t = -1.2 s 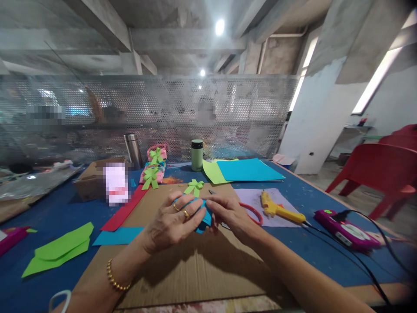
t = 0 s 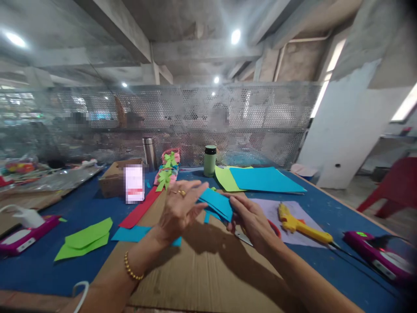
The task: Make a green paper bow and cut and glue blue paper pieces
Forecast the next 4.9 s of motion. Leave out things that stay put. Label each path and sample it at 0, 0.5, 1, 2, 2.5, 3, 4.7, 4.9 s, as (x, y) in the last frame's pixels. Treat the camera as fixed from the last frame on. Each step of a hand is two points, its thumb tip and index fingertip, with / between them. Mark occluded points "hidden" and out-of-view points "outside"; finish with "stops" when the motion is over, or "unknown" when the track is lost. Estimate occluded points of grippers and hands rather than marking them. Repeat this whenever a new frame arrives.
folded blue paper pouch: (216, 204) (203, 195) (205, 202) (204, 204) (211, 215) (211, 218) (193, 214) (195, 218)
left hand: (202, 204)/(204, 184) (206, 197)/(210, 200) (207, 205)/(209, 202) (205, 205)/(207, 198) (215, 218)/(215, 210) (210, 214)/(208, 203) (191, 207)/(193, 201) (194, 210)/(194, 208)
right hand: (227, 197)/(219, 196) (215, 209)/(209, 205) (231, 195)/(237, 207) (238, 192)/(240, 199) (251, 185)/(252, 189) (234, 198)/(236, 204) (211, 206)/(202, 198) (208, 207)/(200, 205)

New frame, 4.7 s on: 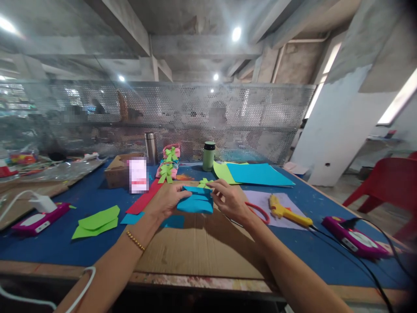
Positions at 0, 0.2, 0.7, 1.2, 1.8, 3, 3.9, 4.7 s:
folded blue paper pouch: (195, 201) (197, 204) (198, 207) (199, 210) (198, 213) (196, 215) stops
left hand: (194, 194)/(196, 190) (197, 197)/(197, 195) (199, 199)/(199, 197) (202, 202)/(200, 200) (205, 204)/(201, 200) (201, 207)/(198, 203) (205, 208)/(205, 201) (198, 201)/(201, 203)
right hand: (212, 193)/(204, 187) (209, 194)/(203, 193) (209, 194)/(206, 198) (207, 200)/(203, 200) (204, 200)/(203, 203) (201, 202)/(201, 205) (205, 195)/(208, 204) (203, 198)/(206, 204)

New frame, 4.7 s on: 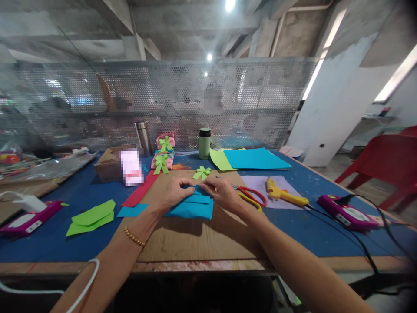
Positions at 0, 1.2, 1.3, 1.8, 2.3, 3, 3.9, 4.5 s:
folded blue paper pouch: (193, 204) (180, 189) stops
long blue paper strip: (136, 211) (136, 211) (136, 211) (136, 211) (157, 219) (182, 215) (194, 181) (197, 187)
right hand: (200, 186)/(203, 192) (214, 174)/(211, 177) (213, 175)/(210, 178) (212, 178)/(211, 183) (210, 178)/(214, 185) (203, 188)/(199, 185) (217, 169)/(215, 170) (214, 177)/(212, 178)

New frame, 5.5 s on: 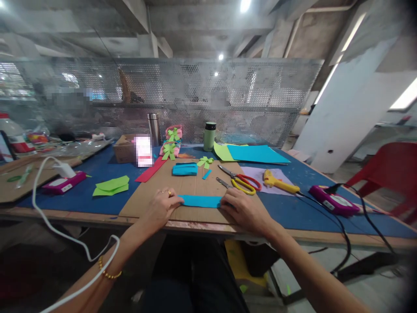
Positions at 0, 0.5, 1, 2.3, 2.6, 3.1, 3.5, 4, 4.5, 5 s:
left hand: (180, 200)/(183, 203) (180, 199)/(182, 203) (181, 196)/(179, 201) (189, 201)/(211, 200) (190, 204)/(210, 201) (190, 202)/(211, 200) (189, 204)/(205, 198) (176, 203)/(184, 200) stops
right hand: (223, 203)/(222, 209) (221, 199)/(221, 206) (220, 198)/(225, 205) (229, 200)/(229, 198) (222, 203)/(215, 201) (240, 209)/(237, 211) (209, 207)/(207, 207) stops

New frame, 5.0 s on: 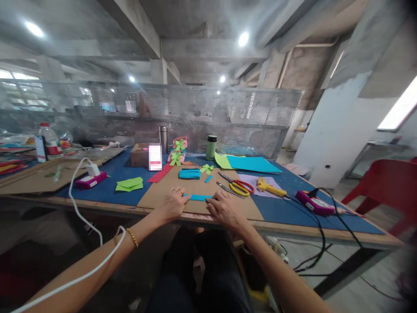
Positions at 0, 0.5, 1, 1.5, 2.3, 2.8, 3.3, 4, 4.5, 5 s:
left hand: (185, 200)/(190, 198) (185, 199)/(190, 198) (185, 199)/(186, 203) (188, 200)/(195, 199) (182, 202)/(184, 201) (190, 205)/(204, 197) (188, 205)/(203, 197) (183, 204)/(188, 200) (202, 198)/(199, 200) unknown
right hand: (209, 204)/(208, 205) (209, 203)/(208, 205) (209, 203)/(208, 205) (210, 203)/(209, 205) (210, 203)/(210, 206) (210, 204)/(211, 208) (232, 204)/(235, 211) (209, 200)/(216, 202) stops

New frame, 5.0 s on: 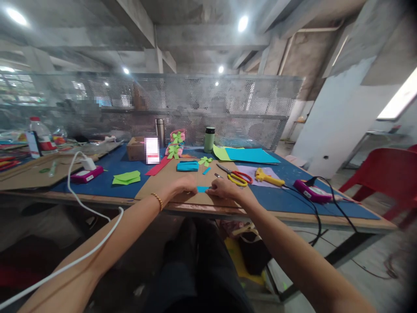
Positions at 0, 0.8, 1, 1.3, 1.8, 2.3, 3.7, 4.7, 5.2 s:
long blue paper strip: (201, 190) (197, 189) (201, 189) (203, 190) (205, 190) (205, 190) (203, 190) (211, 190) (213, 189)
right hand: (207, 191)/(214, 192) (207, 192)/(214, 194) (206, 192)/(214, 194) (218, 192)/(225, 197) (221, 191)/(221, 192) (219, 189)/(220, 193) (217, 186)/(219, 188) (218, 187)/(218, 190) (226, 195)/(225, 198)

